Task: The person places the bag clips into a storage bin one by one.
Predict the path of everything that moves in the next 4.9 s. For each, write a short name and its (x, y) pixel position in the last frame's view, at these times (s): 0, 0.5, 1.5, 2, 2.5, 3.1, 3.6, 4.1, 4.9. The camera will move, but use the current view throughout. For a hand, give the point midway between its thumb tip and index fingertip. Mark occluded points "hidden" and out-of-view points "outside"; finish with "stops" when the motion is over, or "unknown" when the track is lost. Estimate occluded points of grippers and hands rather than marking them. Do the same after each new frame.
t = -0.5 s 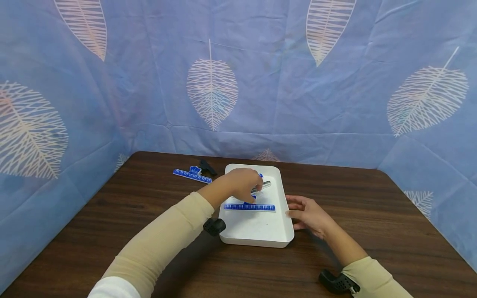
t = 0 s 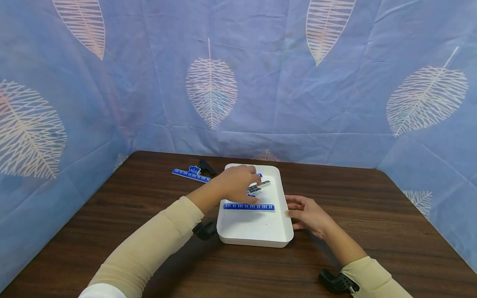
left hand: (265, 194) (255, 188) (220, 182) (206, 178) (205, 178) (203, 175) (202, 174) (202, 174) (202, 183)

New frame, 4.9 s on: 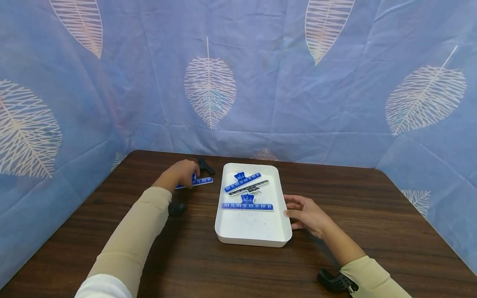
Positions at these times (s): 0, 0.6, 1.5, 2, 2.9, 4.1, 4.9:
blue piano-key bag clip: (195, 181) (195, 183) (197, 179) (204, 177) (227, 180) (248, 188) (252, 187)
left hand: (200, 182) (199, 185) (201, 181) (209, 180) (233, 184) (253, 191) (258, 190)

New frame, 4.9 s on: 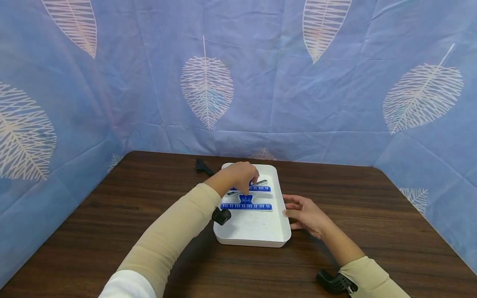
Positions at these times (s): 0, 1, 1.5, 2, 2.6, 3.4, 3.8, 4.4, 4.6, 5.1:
blue piano-key bag clip: (250, 187) (247, 211) stops
left hand: (257, 190) (258, 190) (253, 186) (248, 183) (230, 174) (213, 174) (211, 172) (214, 166) (216, 168) (213, 172)

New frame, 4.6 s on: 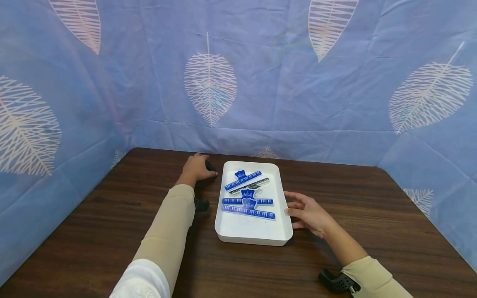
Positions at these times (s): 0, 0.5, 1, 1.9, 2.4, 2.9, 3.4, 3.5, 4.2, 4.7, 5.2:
black bag clip: (209, 166) (209, 166) (208, 166) (213, 166) (218, 168) (223, 169) (228, 172) (228, 172) (243, 176) (254, 182) (263, 189)
left hand: (218, 165) (215, 169) (215, 168) (222, 168) (227, 171) (231, 172) (235, 176) (236, 176) (250, 182) (261, 188) (270, 195)

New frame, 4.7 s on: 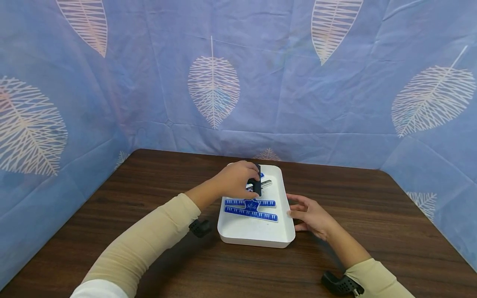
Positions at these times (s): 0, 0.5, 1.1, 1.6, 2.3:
black bag clip: (257, 183) (265, 191) (270, 204) (272, 206) (273, 223)
left hand: (264, 189) (272, 197) (278, 211) (274, 214) (277, 207)

